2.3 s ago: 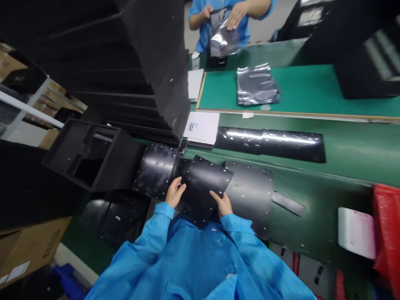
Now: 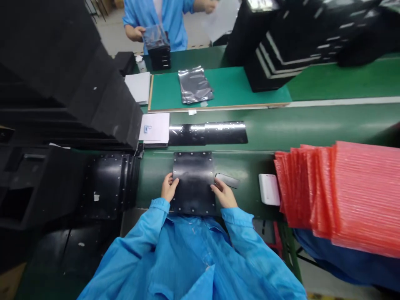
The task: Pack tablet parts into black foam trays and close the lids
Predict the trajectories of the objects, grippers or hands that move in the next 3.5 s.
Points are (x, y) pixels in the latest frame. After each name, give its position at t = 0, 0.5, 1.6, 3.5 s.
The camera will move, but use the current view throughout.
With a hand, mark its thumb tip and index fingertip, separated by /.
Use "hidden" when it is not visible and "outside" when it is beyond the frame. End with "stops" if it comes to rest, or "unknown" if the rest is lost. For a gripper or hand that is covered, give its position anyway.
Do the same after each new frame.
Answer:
black lidded tray with studs: (193, 182) (196, 178) (185, 184) (181, 174)
left hand: (178, 178)/(173, 172) (231, 198)/(216, 177) (157, 192)/(150, 176) (133, 217)/(140, 214)
right hand: (210, 183)/(213, 178) (230, 185)/(229, 176) (188, 183)/(193, 188) (198, 182)/(200, 179)

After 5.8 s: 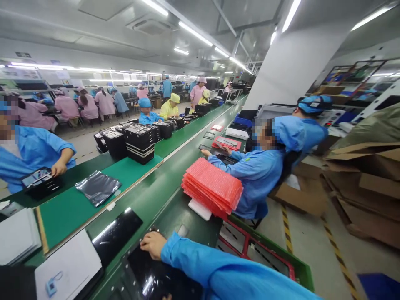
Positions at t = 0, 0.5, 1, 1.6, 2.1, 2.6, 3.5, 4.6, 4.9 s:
black lidded tray with studs: (138, 275) (138, 275) (149, 265) (165, 251) (164, 264) (164, 284) outside hidden hidden
black lidded tray with sticker: outside outside outside outside outside outside outside (162, 279) (165, 278)
glossy black tablet: (150, 273) (159, 278) (159, 278) hidden hidden hidden hidden hidden hidden
right hand: (146, 251)/(141, 251) outside outside/(156, 298) (168, 241)/(171, 252) (155, 226)/(153, 227) (149, 234)/(153, 238) unknown

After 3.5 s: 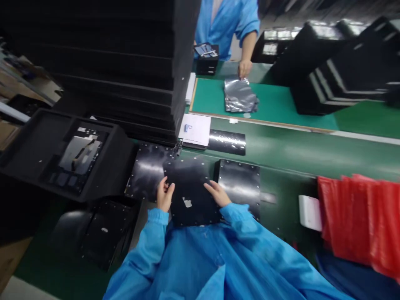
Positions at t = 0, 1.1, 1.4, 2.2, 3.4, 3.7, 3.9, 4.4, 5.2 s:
black lidded tray with sticker: (191, 192) (244, 191) (257, 196) (223, 193) (222, 190) stops
glossy black tablet: hidden hidden (320, 200) (257, 202) hidden hidden hidden hidden hidden
glossy black tablet: (227, 142) (227, 142) (227, 142) (227, 142) (227, 142) (227, 142) (227, 142) (231, 158) (240, 190)
left hand: (173, 183)/(168, 177) (305, 223)/(290, 195) (313, 219)/(303, 186) (217, 196)/(206, 179) (27, 151)/(30, 154) (150, 184)/(155, 183) (266, 227)/(266, 224) (277, 233)/(274, 227) (196, 216)/(198, 213)

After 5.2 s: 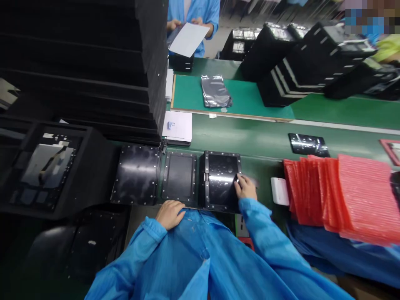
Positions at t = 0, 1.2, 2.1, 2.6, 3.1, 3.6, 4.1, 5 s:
black lidded tray with sticker: (203, 179) (220, 179) (212, 174) (207, 179) (227, 181) (233, 184) (227, 182) (227, 182)
black lidded tray with studs: (136, 174) (136, 174) (136, 174) (136, 174) (136, 174) (136, 174) (136, 174) (164, 179)
left hand: (185, 213)/(186, 209) (232, 150)/(224, 147) (229, 207)/(236, 201) (183, 179)/(175, 170) (226, 188)/(219, 183) (273, 216)/(264, 203) (225, 188)/(221, 183) (147, 179)/(140, 173)
right hand: (234, 182)/(235, 177) (255, 154)/(249, 153) (229, 163)/(221, 157) (232, 214)/(222, 200) (248, 198)/(238, 189) (281, 181)/(262, 183) (292, 182)/(277, 183) (174, 188)/(176, 189)

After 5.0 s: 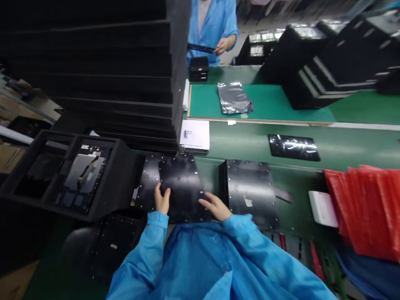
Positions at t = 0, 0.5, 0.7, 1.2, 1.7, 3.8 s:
black lidded tray with studs: (183, 188) (251, 196) (251, 197) (252, 198) (270, 193) (256, 194)
flat metal pry tool: (283, 195) (283, 195) (277, 192) (273, 193) (268, 193) hidden
left hand: (167, 188)/(160, 182) (248, 186)/(242, 180) (265, 185)/(254, 178) (270, 181)/(257, 177) (342, 225)/(320, 189) (244, 195)/(232, 177)
right hand: (197, 200)/(198, 200) (339, 213)/(328, 199) (315, 196)/(316, 186) (331, 209)/(320, 202) (312, 201)/(303, 195) (273, 195)/(280, 200)

